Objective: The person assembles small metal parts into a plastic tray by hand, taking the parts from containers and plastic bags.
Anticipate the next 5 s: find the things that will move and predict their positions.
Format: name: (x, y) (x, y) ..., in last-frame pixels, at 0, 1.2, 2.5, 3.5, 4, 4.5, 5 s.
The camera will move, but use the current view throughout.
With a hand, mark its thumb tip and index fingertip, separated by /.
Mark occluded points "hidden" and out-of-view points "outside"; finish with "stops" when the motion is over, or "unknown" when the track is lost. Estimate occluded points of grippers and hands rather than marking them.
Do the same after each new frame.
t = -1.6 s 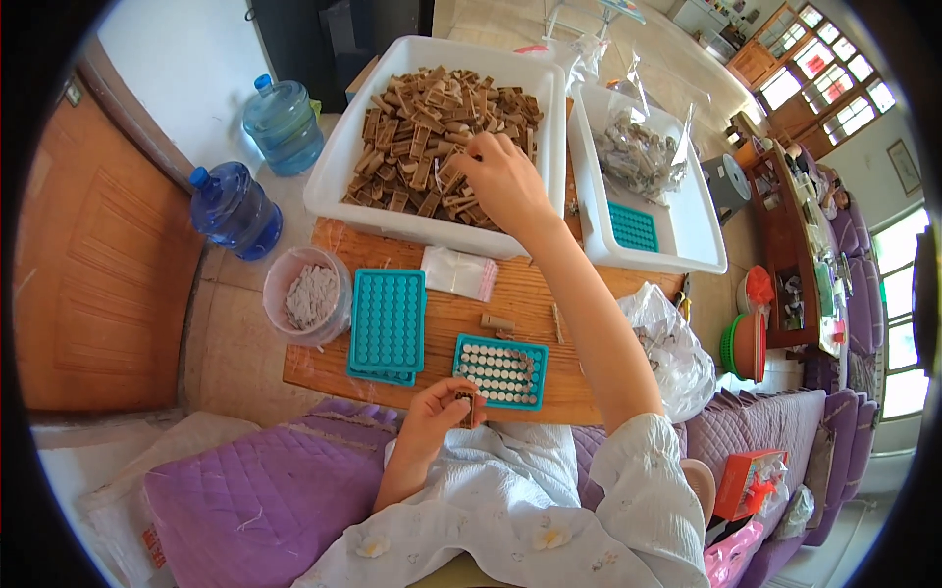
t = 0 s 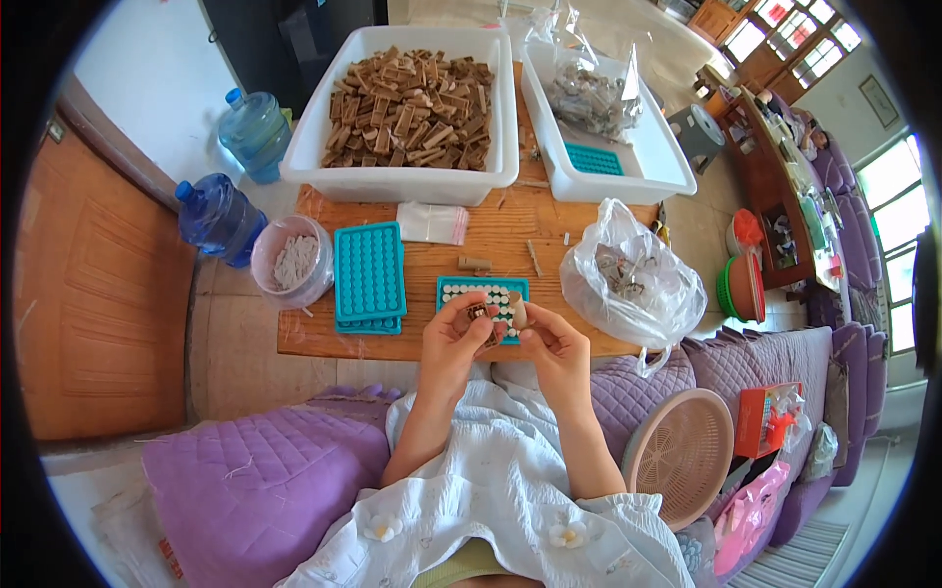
brown plastic half-shell housing: (484, 322) (478, 338) (348, 331) (372, 327) (356, 329) (371, 324) (469, 354)
brown plastic half-shell cover: (518, 312) (483, 330) (347, 324) (374, 320) (359, 324) (372, 318) (473, 350)
left hand: (484, 318)/(482, 297) (492, 341)/(481, 308) (334, 341)/(329, 313) (343, 331)/(359, 305) (337, 331)/(349, 303) (339, 330)/(352, 302) (448, 347)/(459, 328)
right hand: (521, 334)/(520, 307) (487, 351)/(495, 330) (289, 267)/(289, 268) (363, 236)/(351, 229) (278, 256)/(270, 255) (398, 318)/(386, 307) (496, 361)/(478, 336)

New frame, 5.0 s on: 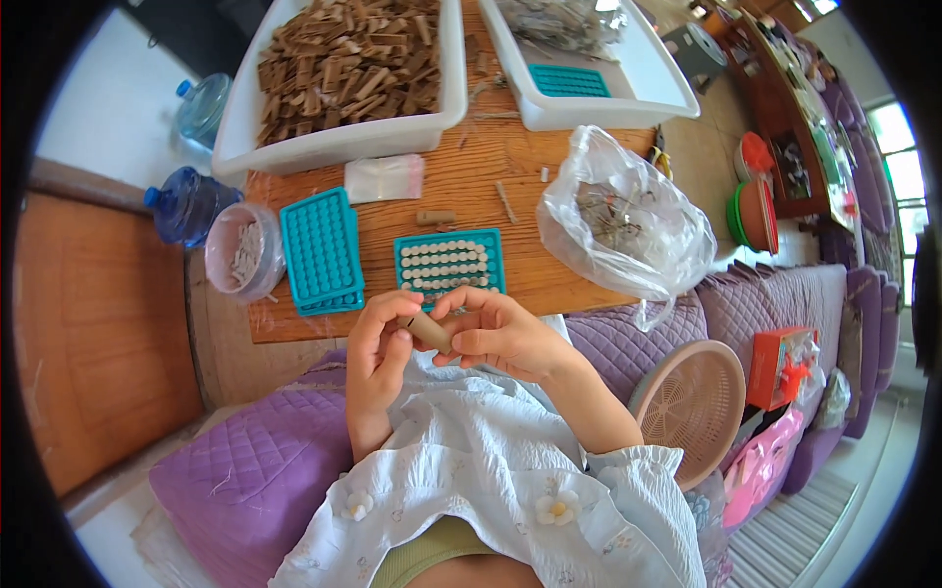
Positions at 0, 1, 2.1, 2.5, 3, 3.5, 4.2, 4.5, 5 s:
brown plastic half-shell housing: (425, 334) (582, 330) (619, 356) (614, 361) (609, 367) (627, 292) (499, 311) (479, 315) (463, 339)
brown plastic half-shell cover: (430, 329) (588, 324) (617, 355) (615, 363) (613, 362) (569, 278) (518, 196) stops
left hand: (402, 328)/(411, 306) (557, 317)/(580, 298) (599, 347)/(624, 329) (591, 354)/(614, 343) (600, 367)/(614, 341) (505, 203)/(502, 188) (490, 304)/(494, 285) (469, 306)/(476, 287) (466, 324)/(472, 313)
right hand: (456, 340)/(436, 311) (602, 346)/(584, 310) (623, 363)/(597, 331) (619, 368)/(595, 339) (613, 370)/(591, 339) (634, 316)/(621, 276) (544, 323)/(538, 291) (494, 311)/(490, 275) (481, 327)/(478, 311)

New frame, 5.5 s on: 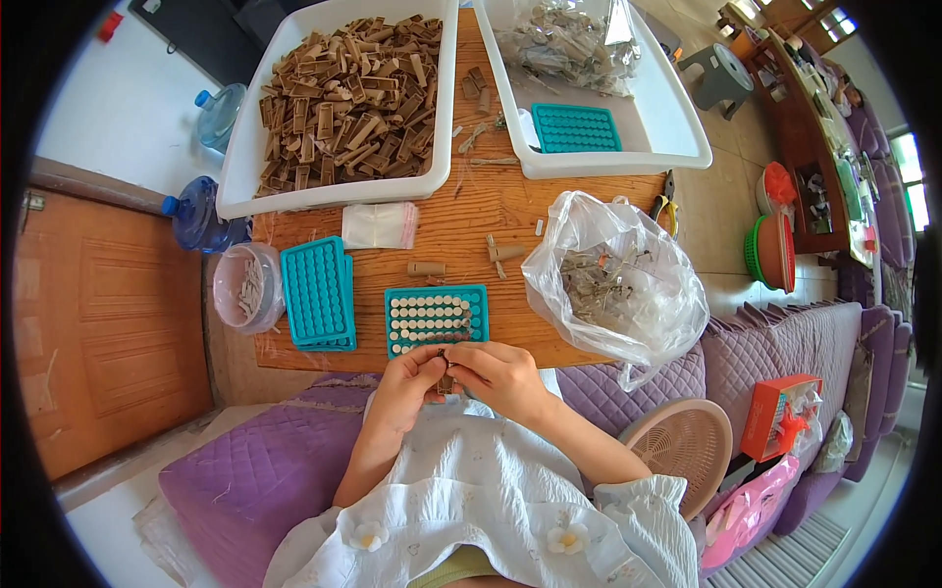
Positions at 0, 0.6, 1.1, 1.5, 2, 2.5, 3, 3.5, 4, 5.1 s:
brown plastic half-shell housing: (445, 373) (432, 372) (416, 366) (363, 349) (378, 358) (426, 369) (438, 378) (443, 383) (448, 387) (464, 398)
small circuit board with bundled wire: hidden hidden (426, 368) (419, 362) (471, 205) stops
small circuit board with bundled wire: hidden hidden hidden hidden hidden hidden hidden (649, 254) (689, 338) (655, 365)
left hand: (442, 359)/(455, 351) (428, 365)/(437, 345) (434, 386)/(414, 349) (372, 359)/(348, 327) (378, 371)/(365, 335) (430, 381)/(417, 344) (440, 394)/(431, 352) unknown
right hand: (457, 368)/(454, 355) (486, 316)/(479, 300) (441, 383)/(437, 368) (442, 383)/(447, 376) (472, 278)/(474, 272) (636, 268)/(636, 258) (642, 265)/(643, 262) (673, 271)/(678, 249) (715, 297)/(729, 287) (680, 323)/(680, 289)

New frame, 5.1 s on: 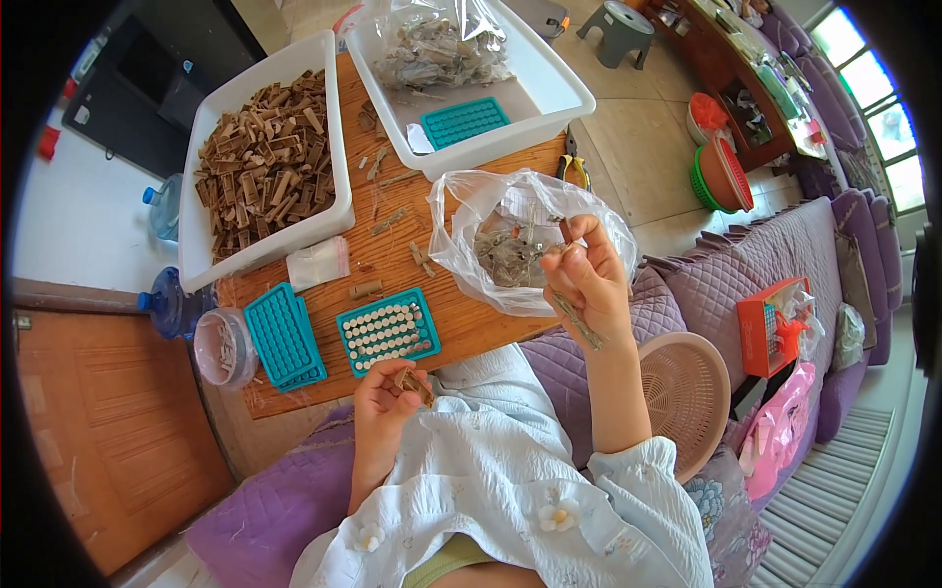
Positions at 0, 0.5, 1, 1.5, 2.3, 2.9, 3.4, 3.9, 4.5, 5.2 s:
brown plastic half-shell housing: (414, 387) (422, 385) (465, 380) (517, 399) (490, 397) (455, 383) (410, 379) (381, 378) stops
small circuit board with bundled wire: (570, 301) (582, 329) (581, 343) (537, 383) (495, 404) (452, 380) (406, 374) (376, 372) stops
left hand: (415, 399)/(409, 367) (422, 398)/(414, 361) (461, 387)/(459, 343) (517, 410)/(512, 370) (500, 417)/(490, 376) (449, 388)/(447, 356) (390, 379)/(394, 356) (368, 378)/(370, 353) (380, 380)/(379, 353) (371, 375)/(376, 352)
right hand: (577, 253)/(571, 223) (580, 270)/(558, 244) (583, 346)/(573, 303) (544, 393)/(538, 374) (503, 411)/(510, 401) (482, 395)/(483, 371) (435, 392)/(427, 366) (425, 308)/(415, 295) (417, 342)/(400, 333) (425, 306)/(411, 289)

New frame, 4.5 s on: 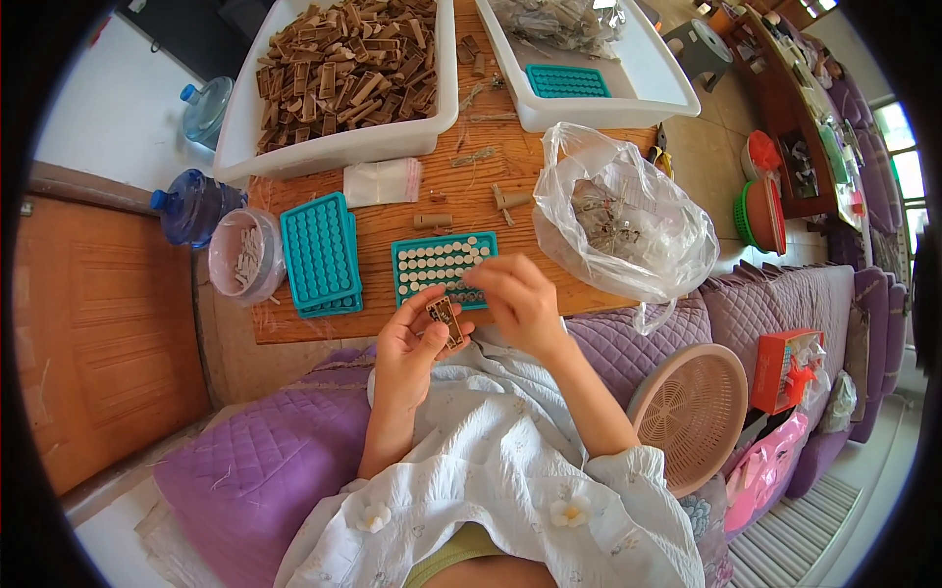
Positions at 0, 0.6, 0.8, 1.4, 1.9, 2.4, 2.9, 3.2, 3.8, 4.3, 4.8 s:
brown plastic half-shell housing: (446, 323) (439, 322) (445, 321) (433, 323) (440, 328) (448, 334) (439, 332) (446, 332) (461, 341) (495, 357) (474, 332)
small circuit board with bundled wire: (443, 315) (436, 313) (442, 312) (431, 314) (438, 315) (437, 318) (436, 321) (444, 321) (471, 336) (495, 349) (471, 323)
left hand: (442, 323)/(441, 292) (429, 316)/(437, 291) (439, 316)/(444, 292) (429, 318)/(437, 296) (438, 320)/(447, 299) (442, 323)/(450, 300) (434, 324)/(446, 307) (442, 323)/(454, 302) (463, 340)/(471, 313) (482, 342)/(502, 324) (454, 319)/(475, 301)
right hand: (487, 290)/(475, 274) (494, 254)/(486, 232) (493, 252)/(484, 233) (470, 286)/(464, 270) (487, 245)/(477, 231) (456, 315)/(446, 306) (500, 264)/(493, 252) (475, 307)/(474, 298) (483, 332)/(481, 328) (502, 344)/(493, 322) (491, 318)/(490, 287)

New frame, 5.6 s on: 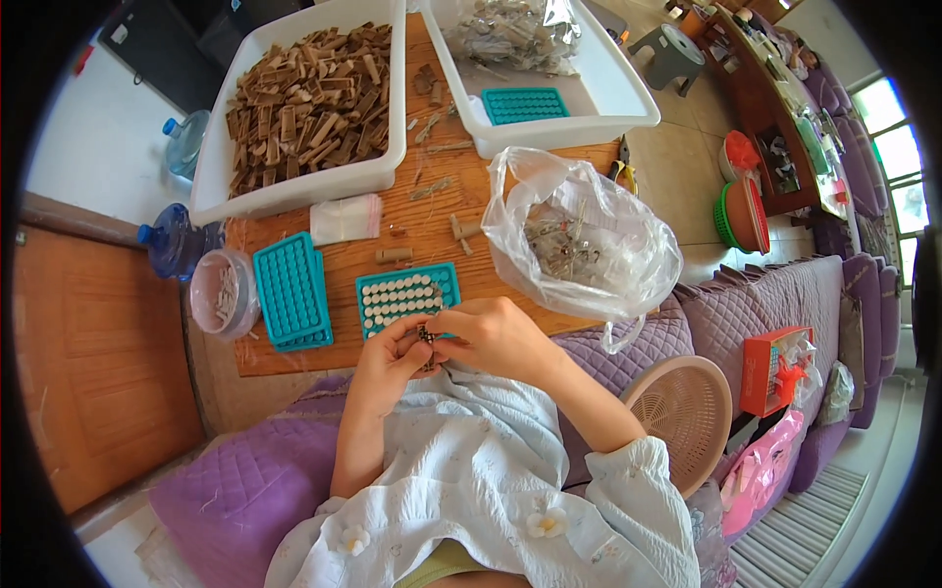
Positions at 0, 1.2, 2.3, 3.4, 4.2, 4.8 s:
brown plastic half-shell housing: (427, 348) (424, 311) (409, 333) (406, 333) hidden hidden
small circuit board with bundled wire: hidden hidden (406, 327) (414, 336) (513, 333) (518, 325)
left hand: (428, 343)/(431, 319) (421, 296)/(431, 288) (403, 328)/(410, 308) (415, 350)/(401, 319) (395, 232)/(391, 223) (436, 241)/(432, 235)
right hand: (442, 348)/(444, 333) (437, 303)/(429, 281) (454, 288)/(444, 272) (429, 347)/(428, 339) (519, 341)/(522, 341) (522, 333)/(526, 332)

